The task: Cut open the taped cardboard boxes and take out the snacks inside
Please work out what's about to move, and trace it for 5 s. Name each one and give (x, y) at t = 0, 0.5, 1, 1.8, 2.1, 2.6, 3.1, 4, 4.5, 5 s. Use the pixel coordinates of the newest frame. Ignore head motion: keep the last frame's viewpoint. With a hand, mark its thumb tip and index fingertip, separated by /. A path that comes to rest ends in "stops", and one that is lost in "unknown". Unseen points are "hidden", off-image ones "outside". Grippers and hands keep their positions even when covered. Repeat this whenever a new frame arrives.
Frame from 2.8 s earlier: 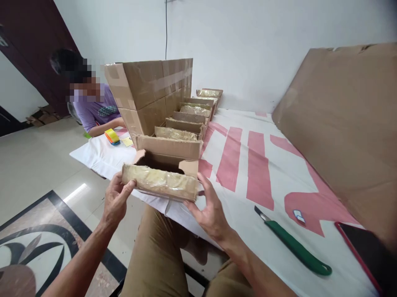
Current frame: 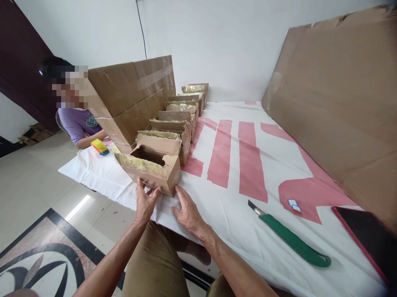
cardboard box with yellowish tape: hidden (106, 162) (106, 162) (106, 162) (110, 160) (77, 189) (149, 230) (229, 202) stops
green utility knife: (290, 237) (290, 237) (290, 237) (290, 237) (290, 237) (290, 237) (290, 237) (290, 237) (289, 240) (255, 217)
right hand: (174, 207)/(173, 185) (174, 207)/(172, 185) (175, 202)/(172, 187) (136, 211)/(135, 192) (125, 192)/(128, 173) (113, 215)/(115, 193) (201, 275)/(199, 247) (272, 252)/(277, 231) (295, 247)/(284, 231) unknown

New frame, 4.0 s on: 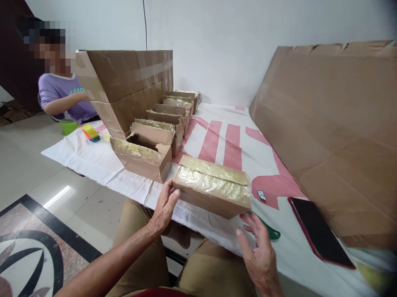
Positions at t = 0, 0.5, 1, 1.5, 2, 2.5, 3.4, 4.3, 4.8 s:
green utility knife: (265, 227) (255, 219) (232, 198) (204, 174) (224, 179) (241, 187) (312, 199) (266, 228) (266, 228)
left hand: (177, 189)/(179, 177) (186, 169)/(188, 159) (184, 176)/(189, 161) (184, 176)/(189, 160) (183, 176)/(189, 161) (182, 176)/(186, 161) (182, 175)/(186, 160) (170, 192)/(171, 191) (148, 180)/(129, 166)
right hand: (240, 227)/(247, 212) (258, 225)/(252, 213) unknown

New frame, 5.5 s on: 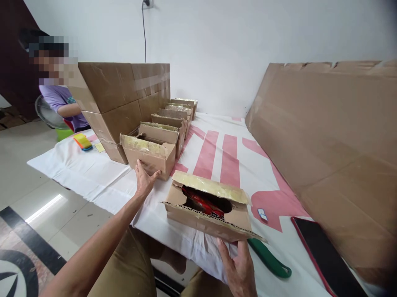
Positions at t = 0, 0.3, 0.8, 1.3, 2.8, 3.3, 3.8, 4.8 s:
cardboard box with yellowish tape: (208, 209) (210, 209) (207, 206) (208, 220) (217, 238) (205, 211) stops
red snack packet: (204, 203) (204, 203) (204, 203) (204, 203) (209, 222) (171, 198) (187, 158) (146, 170)
left hand: (159, 171)/(138, 158) (162, 167)/(142, 155) (161, 193)/(163, 178) (155, 234)/(164, 233) (194, 267)/(153, 235) (115, 236)/(151, 191) (102, 209)/(129, 158) (130, 176)/(128, 167)
right hand: (220, 237)/(224, 231) (220, 238)/(225, 228) (222, 239)/(229, 230) (239, 248)/(237, 232) (216, 204)/(217, 188) (228, 219)/(219, 172) (225, 179)/(226, 165) (153, 181)/(155, 179)

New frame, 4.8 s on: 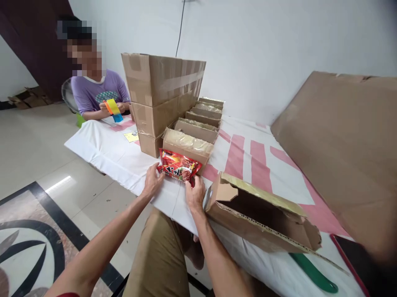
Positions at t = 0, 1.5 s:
cardboard box with yellowish tape: (262, 215) (181, 189)
red snack packet: (179, 167) (188, 160)
left hand: (165, 171)/(162, 162) (163, 199)/(154, 190)
right hand: (188, 179)/(189, 177) (207, 220)/(213, 197)

